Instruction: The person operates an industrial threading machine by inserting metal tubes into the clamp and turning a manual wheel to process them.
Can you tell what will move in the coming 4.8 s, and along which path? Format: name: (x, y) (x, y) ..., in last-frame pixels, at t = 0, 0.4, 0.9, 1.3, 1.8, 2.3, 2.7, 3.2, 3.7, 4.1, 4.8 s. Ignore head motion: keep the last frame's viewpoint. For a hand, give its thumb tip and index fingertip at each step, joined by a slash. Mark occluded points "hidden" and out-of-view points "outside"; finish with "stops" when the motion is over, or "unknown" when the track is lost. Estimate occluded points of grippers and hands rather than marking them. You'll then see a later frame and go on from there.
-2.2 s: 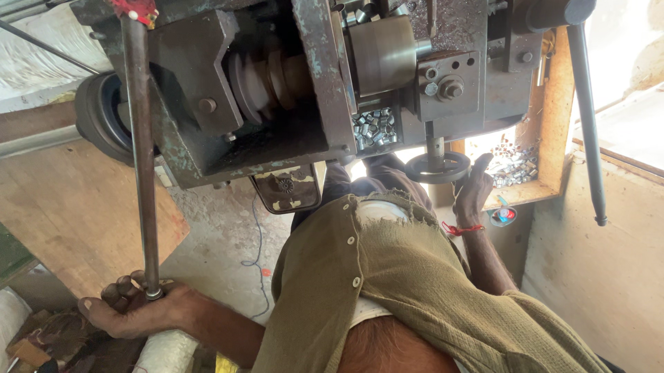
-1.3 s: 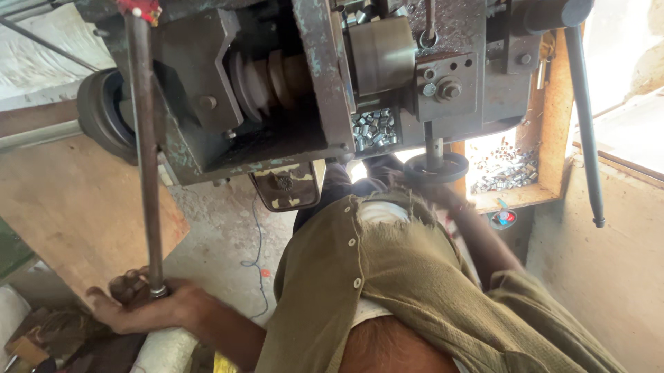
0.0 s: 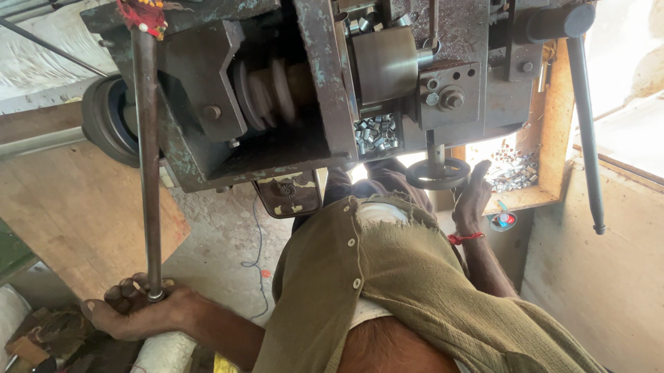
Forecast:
long steel clamp lever: (149, 164) (146, 164) (142, 159) (146, 159) (143, 164) (141, 165) (142, 164) (133, 158) (133, 155) (145, 159) (140, 159)
left hand: (89, 308)/(82, 296) (86, 311)/(101, 293) (79, 305)/(106, 292) (95, 310)/(106, 297) (80, 310)/(91, 296) (87, 310)/(85, 296) (91, 309)/(87, 298) (90, 310)/(91, 300) (105, 319)/(107, 296) (80, 306)/(101, 292) (87, 305)/(85, 290)
right hand: (490, 164)/(465, 192) (476, 163)/(454, 187) (448, 194)/(436, 199) (428, 171)/(425, 167) (408, 185)/(406, 175) (483, 167)/(457, 196) (485, 165)/(460, 193) (403, 181)/(401, 178) (423, 170)/(424, 167) (434, 194)/(433, 179) (482, 170)/(448, 185)

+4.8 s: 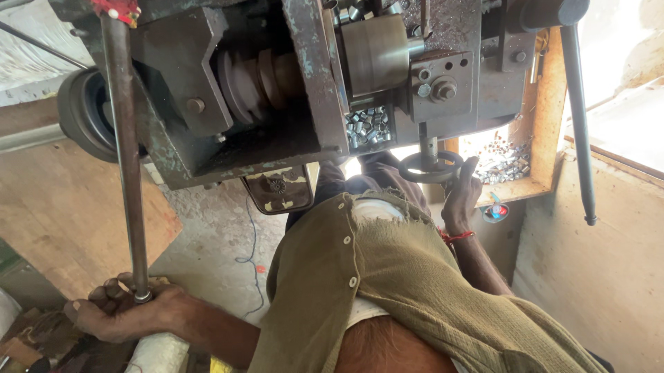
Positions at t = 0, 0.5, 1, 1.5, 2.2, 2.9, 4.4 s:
left hand: (78, 307)/(76, 292) (78, 311)/(92, 295) (83, 308)/(72, 294) (90, 311)/(97, 297) (79, 312)/(73, 296) stops
right hand: (477, 161)/(442, 177) (483, 157)/(458, 184) (406, 168)/(405, 163) (424, 164)/(418, 154) (406, 191)/(407, 176) (488, 159)/(457, 183) (412, 179)/(407, 166)

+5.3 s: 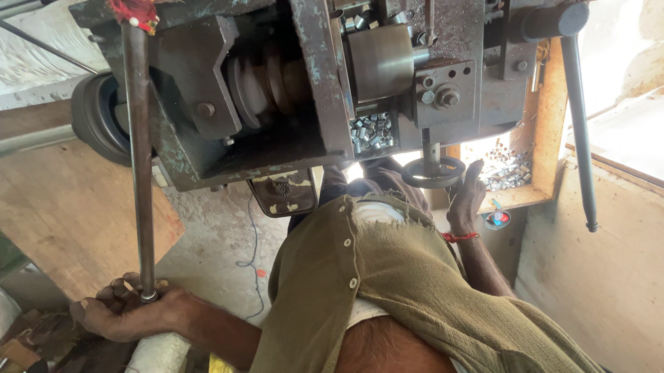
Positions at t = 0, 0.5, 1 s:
left hand: (86, 308)/(69, 299) (88, 305)/(73, 293) (85, 304)/(86, 292)
right hand: (484, 162)/(454, 186) (456, 169)/(439, 186) (436, 194)/(424, 201)

